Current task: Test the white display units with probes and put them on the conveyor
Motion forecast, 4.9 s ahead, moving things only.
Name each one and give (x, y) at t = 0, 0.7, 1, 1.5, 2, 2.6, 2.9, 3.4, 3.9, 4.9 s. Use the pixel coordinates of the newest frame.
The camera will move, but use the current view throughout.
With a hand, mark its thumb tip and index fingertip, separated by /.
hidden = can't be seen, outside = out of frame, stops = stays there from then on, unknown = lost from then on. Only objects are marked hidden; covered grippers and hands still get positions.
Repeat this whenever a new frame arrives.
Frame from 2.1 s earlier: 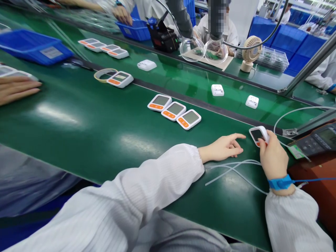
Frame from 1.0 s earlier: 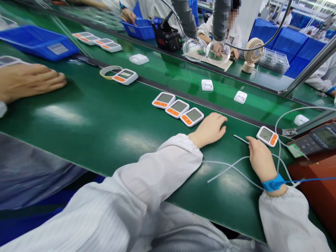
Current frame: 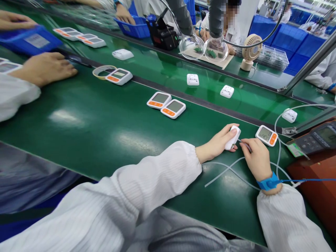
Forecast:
white display unit with orange buttons: (233, 138) (233, 141) (234, 142) (234, 142) (235, 143) (236, 143) (236, 144) (236, 144) (234, 143) (240, 139)
thin gray probe tube: (246, 143) (247, 146) (246, 146) (247, 147) (247, 148) (247, 151) (247, 150) (247, 149) (246, 146) hidden
left hand: (236, 128)/(238, 125) (240, 133)/(242, 130) (241, 135)/(243, 131) (241, 135)/(243, 131) (241, 137)/(245, 133) (241, 139)/(245, 133) (241, 136)/(245, 133) (241, 135)/(245, 133) (241, 137)/(242, 129) (242, 148)/(240, 128)
right hand: (244, 142)/(241, 142) (243, 144)/(242, 145) (243, 145)/(241, 147) (242, 145)/(240, 149) (241, 146)/(240, 151) (241, 147)/(240, 151) (241, 146)/(241, 150) (242, 146)/(240, 149) (244, 145)/(243, 146) (245, 143)/(247, 130)

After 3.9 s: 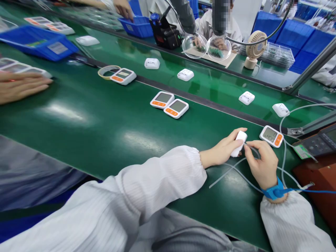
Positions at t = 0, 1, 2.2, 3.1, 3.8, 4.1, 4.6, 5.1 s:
white display unit with orange buttons: (239, 143) (245, 140) (245, 139) (245, 139) (245, 138) (251, 135) (250, 133) (250, 133)
white display unit with orange buttons: (176, 109) (176, 109) (176, 109) (176, 109) (176, 109) (176, 109) (173, 107) (208, 117)
thin gray probe tube: (251, 148) hidden hidden hidden hidden hidden (261, 146) (261, 146)
left hand: (245, 138)/(247, 129) (247, 149)/(244, 128) (246, 149)/(244, 128) (247, 150)/(244, 128) (246, 149)/(243, 124) (244, 146)/(240, 123) (202, 111)/(196, 98) (217, 121)/(213, 108)
right hand: (249, 146)/(247, 147) (249, 144)/(252, 131) (249, 144)/(252, 131) (249, 144)/(252, 131) (250, 143)/(257, 130) (255, 140)/(258, 130) (235, 163)/(229, 162) (234, 163)/(232, 162)

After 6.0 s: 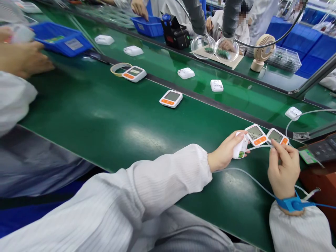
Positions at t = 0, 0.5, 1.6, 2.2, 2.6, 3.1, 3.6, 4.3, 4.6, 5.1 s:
white display unit with orange buttons: (240, 146) (243, 150) (246, 150) (246, 154) (246, 155) (247, 155) (245, 156) (251, 151) (258, 148) (256, 149)
thin gray probe tube: (261, 146) (263, 146) (261, 150) (252, 158) (252, 159) (251, 158) (251, 159) hidden hidden hidden
left hand: (247, 134)/(247, 134) (251, 157)/(250, 137) (257, 158)/(258, 140) (249, 146)/(260, 143) (250, 148)/(258, 143) (251, 148)/(257, 143) (253, 149)/(259, 144) (257, 156)/(253, 136) (259, 160)/(258, 142) (259, 158)/(252, 134)
right hand: (273, 150)/(268, 142) (269, 149)/(269, 150) (254, 159)/(251, 158) (252, 159)/(251, 163) (251, 160)/(250, 165) (251, 159)/(249, 163) (252, 159)/(251, 164) (252, 159)/(261, 140) (262, 154)/(268, 139) (258, 154)/(265, 138)

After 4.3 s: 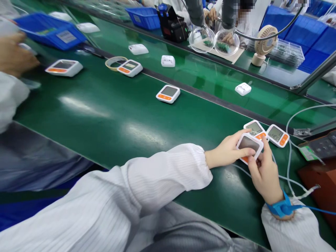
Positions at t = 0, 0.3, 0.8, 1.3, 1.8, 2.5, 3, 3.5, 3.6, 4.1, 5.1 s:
white display unit with orange buttons: (249, 148) (257, 145) (255, 145) (254, 145) (254, 145) (255, 145) (255, 145) (254, 145) (251, 146) (241, 144) (239, 140)
white display unit with orange buttons: (168, 94) (168, 94) (168, 94) (168, 94) (168, 94) (168, 94) (168, 94) (168, 94) (168, 94) (168, 94) (250, 161)
thin gray probe tube: hidden hidden hidden hidden hidden hidden hidden hidden hidden (256, 162) (261, 176)
thin gray probe tube: (245, 172) (245, 172) (245, 172) (245, 172) (245, 172) (245, 172) (245, 172) (245, 172) (245, 172) (245, 172) (304, 170)
left hand: (256, 153)/(253, 132) (257, 156)/(257, 139) (257, 155)/(252, 130) (257, 154)/(252, 131) (257, 154)/(252, 131) (257, 154)/(252, 131) (257, 154)/(252, 130) (252, 141)/(255, 132) (249, 136)/(253, 132) (228, 111)/(229, 110) (250, 177)/(247, 133)
right hand: (251, 156)/(260, 137) (261, 151)/(267, 135) (257, 150)/(265, 135) (257, 150)/(265, 135) (257, 150)/(265, 135) (257, 150)/(264, 135) (257, 150)/(264, 135) (257, 150)/(264, 135) (254, 151)/(261, 136) (240, 159)/(242, 156) (281, 159)/(311, 142)

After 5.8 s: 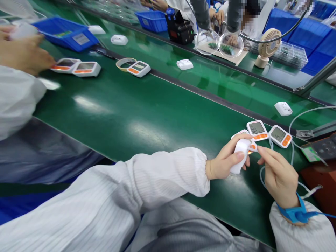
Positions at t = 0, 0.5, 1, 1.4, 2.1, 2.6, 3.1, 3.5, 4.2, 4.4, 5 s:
white display unit with orange buttons: (240, 155) (241, 158) (242, 158) (243, 160) (244, 161) (244, 163) (243, 162) (243, 161) (243, 159) stops
thin gray probe tube: (255, 151) (253, 157) (253, 162) (253, 162) (252, 164) (252, 166) (252, 169) (252, 166) (253, 167) (254, 169) (254, 170)
left hand: (244, 156)/(252, 139) (246, 157)/(254, 143) (246, 158)/(256, 144) (248, 159)/(258, 145) (248, 162)/(259, 147) (248, 167)/(260, 149) (249, 165)/(260, 148) (248, 164)/(259, 148) (250, 165)/(256, 144) (251, 171)/(258, 147) (250, 177)/(259, 145)
right hand: (267, 159)/(256, 149) (256, 159)/(253, 159) (253, 164)/(251, 166) (252, 163)/(250, 166) (251, 165)/(249, 171) (252, 167)/(250, 172) stops

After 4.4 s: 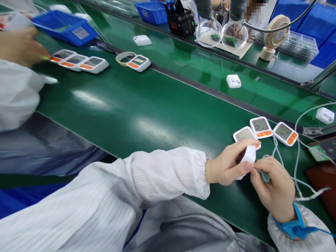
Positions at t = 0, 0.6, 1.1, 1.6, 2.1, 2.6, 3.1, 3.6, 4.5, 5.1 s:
white display unit with orange buttons: (247, 160) (246, 159) (249, 157) (249, 147) (260, 150) stops
thin gray probe tube: (257, 169) (258, 170) (261, 172) (262, 150) hidden hidden hidden hidden hidden hidden
left hand: (254, 171)/(261, 145) (253, 177)/(263, 144) (259, 179)/(266, 140) (261, 176)/(249, 120) (258, 164)/(257, 127) (258, 165)/(260, 133) (258, 165)/(261, 133) (258, 164)/(260, 132) (260, 164)/(259, 133) (260, 166)/(261, 133)
right hand: (253, 167)/(252, 174) (253, 169)/(252, 172) (255, 167)/(255, 172) (249, 165)/(263, 136) (265, 157)/(269, 136) (263, 156)/(268, 135) stops

